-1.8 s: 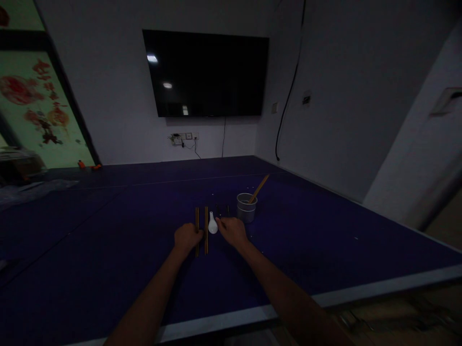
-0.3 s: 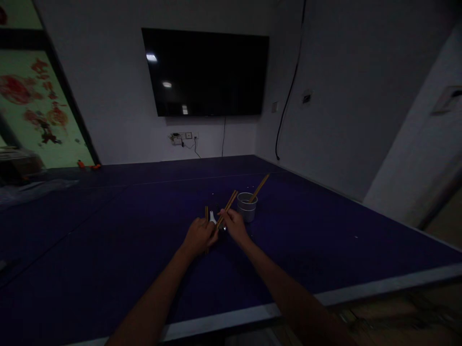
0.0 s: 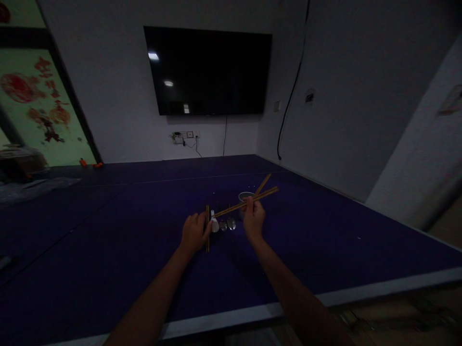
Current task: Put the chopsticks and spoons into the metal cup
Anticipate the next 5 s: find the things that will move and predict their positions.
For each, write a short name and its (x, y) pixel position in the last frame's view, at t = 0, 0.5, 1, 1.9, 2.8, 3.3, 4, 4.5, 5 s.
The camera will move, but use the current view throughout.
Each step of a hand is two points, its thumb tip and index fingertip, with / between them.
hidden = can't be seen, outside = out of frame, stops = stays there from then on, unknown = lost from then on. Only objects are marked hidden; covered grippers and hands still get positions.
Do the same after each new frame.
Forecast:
pair of wooden chopsticks: (245, 203) (273, 193) (264, 192) (257, 189) (249, 187) stops
pair of wooden chopsticks: (208, 229) (208, 229) (208, 229) (208, 229) (208, 229) (207, 228) (205, 224) (202, 219) (228, 211)
left hand: (210, 222)/(208, 216) (207, 221)/(206, 214) (208, 221)/(206, 215) (207, 223)/(204, 223) (212, 230)/(204, 236) (211, 233)/(204, 236) (205, 234)/(201, 235) (203, 231)/(200, 232) (221, 233)/(219, 233)
right hand: (250, 198)/(242, 202) (271, 190)/(266, 194) (259, 192)/(258, 197) (255, 200)/(256, 196) (259, 199)/(255, 194) (258, 201)/(251, 198) (225, 215)/(219, 212) (225, 215)/(219, 211) (223, 209)/(219, 218)

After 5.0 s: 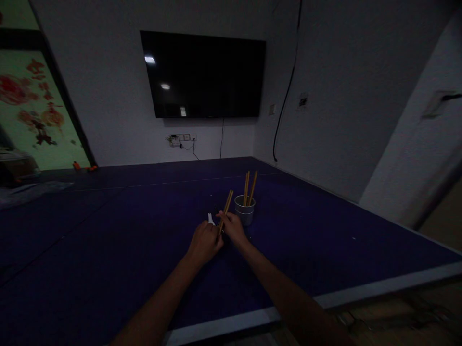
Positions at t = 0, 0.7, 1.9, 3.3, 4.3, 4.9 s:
pair of wooden chopsticks: (224, 214) (271, 190) (258, 191) stops
white ceramic spoon: (211, 220) (211, 220) (211, 220) (208, 227) (199, 219) (219, 213)
left hand: (219, 236)/(217, 236) (213, 228)/(211, 218) (212, 230)/(211, 225) (211, 232)/(210, 230) (201, 228)/(206, 221) (214, 231)/(221, 224)
right hand: (220, 211)/(217, 221) (262, 190)/(258, 195) (253, 196)/(258, 194) (260, 196)/(255, 194) (220, 217)/(216, 213) (218, 213)/(218, 220)

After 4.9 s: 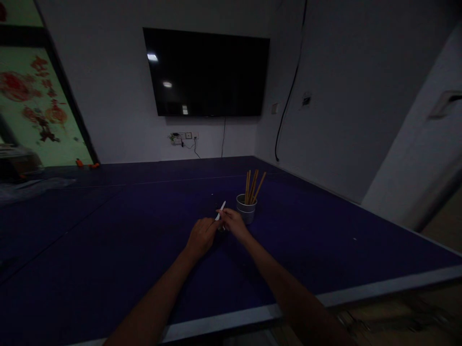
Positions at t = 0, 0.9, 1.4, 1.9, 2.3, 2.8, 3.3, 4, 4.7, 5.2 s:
white ceramic spoon: (220, 211) (257, 199) (252, 203) stops
metal spoon: (221, 224) (221, 224) (221, 224) (221, 224) (221, 224) (221, 224) (220, 224) (220, 221) (201, 209) (218, 213)
left hand: (215, 229)/(222, 223) (210, 224)/(211, 216) (209, 225)/(210, 221) (210, 226)/(211, 223) (210, 228)/(212, 225) (211, 229)/(212, 228) (211, 229)/(212, 230) (211, 227)/(212, 228) (208, 219)/(210, 224) (216, 227)/(217, 228)
right hand: (219, 212)/(219, 219) (258, 194)/(257, 201) (253, 197)/(256, 198) (258, 196)/(252, 199) (257, 197)/(252, 200) (241, 203)/(239, 204) (216, 229)/(223, 229) (217, 229)/(218, 227) (211, 231)/(210, 225) (217, 218)/(212, 218)

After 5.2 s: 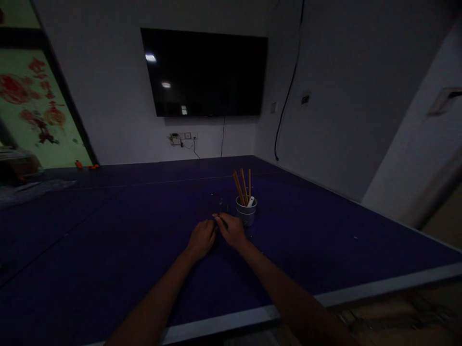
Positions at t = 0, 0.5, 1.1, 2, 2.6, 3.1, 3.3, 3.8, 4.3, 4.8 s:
metal spoon: (218, 213) (271, 195) (261, 196) stops
metal spoon: (228, 210) (228, 210) (228, 210) (228, 210) (228, 210) (229, 217) (228, 216) (221, 207) (214, 217) (213, 219)
left hand: (216, 228)/(217, 228) (220, 233)/(221, 229) (219, 234)/(219, 235) (219, 235)/(218, 238) (219, 234)/(218, 238) (214, 230)/(214, 234) (214, 230)/(214, 234) (213, 229)/(212, 233) (214, 224)/(211, 216) (212, 224)/(212, 222)
right hand: (217, 218)/(211, 218) (269, 194)/(262, 195) (257, 199)/(254, 200) (253, 196)/(254, 199) (263, 196)/(278, 190) (223, 225)/(228, 223) (224, 227)/(230, 227) (223, 223)/(227, 217) (219, 226)/(215, 216) (219, 227)/(209, 219)

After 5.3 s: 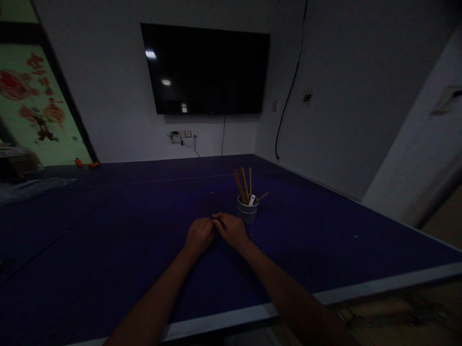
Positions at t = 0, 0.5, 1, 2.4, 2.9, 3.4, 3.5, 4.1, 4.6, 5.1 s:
white ceramic spoon: (252, 200) (252, 200) (252, 200) (251, 199) (261, 198) (272, 196) stops
metal spoon: (261, 197) hidden hidden (260, 195) (270, 195) (281, 194) stops
metal spoon: (214, 219) (260, 198) (261, 198) hidden hidden hidden hidden hidden hidden hidden
metal cup: (248, 210) (248, 210) (248, 210) (247, 206) (256, 204) (267, 202) stops
left hand: (213, 226)/(213, 228) (216, 227)/(215, 228) (217, 227)/(216, 230) (217, 228)/(216, 231) (218, 227)/(214, 232) (207, 223)/(210, 227) (207, 224)/(210, 228) (214, 223)/(213, 207) (214, 223)/(213, 207) (201, 231)/(211, 230)
right hand: (214, 222)/(210, 218) (266, 201)/(259, 196) (260, 197)/(255, 197) (238, 209)/(254, 198) unknown

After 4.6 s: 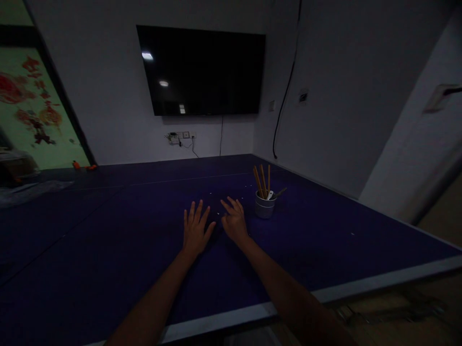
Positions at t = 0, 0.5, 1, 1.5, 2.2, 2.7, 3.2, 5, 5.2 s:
white ceramic spoon: (270, 195) (270, 195) (270, 195) (270, 195) (270, 195) (258, 193) (210, 205) (155, 200) (156, 200)
metal spoon: (279, 193) (279, 193) (279, 193) (279, 193) (279, 193) (269, 191) (223, 198) (162, 192) (163, 192)
metal spoon: hidden hidden hidden hidden hidden (268, 195) (224, 202) (163, 195) (164, 195)
metal cup: (265, 204) (265, 204) (265, 204) (265, 204) (265, 203) (256, 200) (210, 216) (153, 207) (154, 207)
left hand: (212, 224)/(211, 208) (200, 232)/(209, 231) (201, 230)/(205, 236) (201, 230)/(205, 236) (200, 223)/(204, 221) (201, 223)/(207, 216) (216, 228)/(206, 208) (164, 211)/(142, 207) (163, 211)/(142, 207)
right hand: (225, 216)/(217, 217) (228, 218)/(216, 212) (229, 220)/(221, 223) (230, 219)/(224, 224) (257, 204)/(260, 192) (253, 204)/(248, 197) (213, 221)/(206, 216) stops

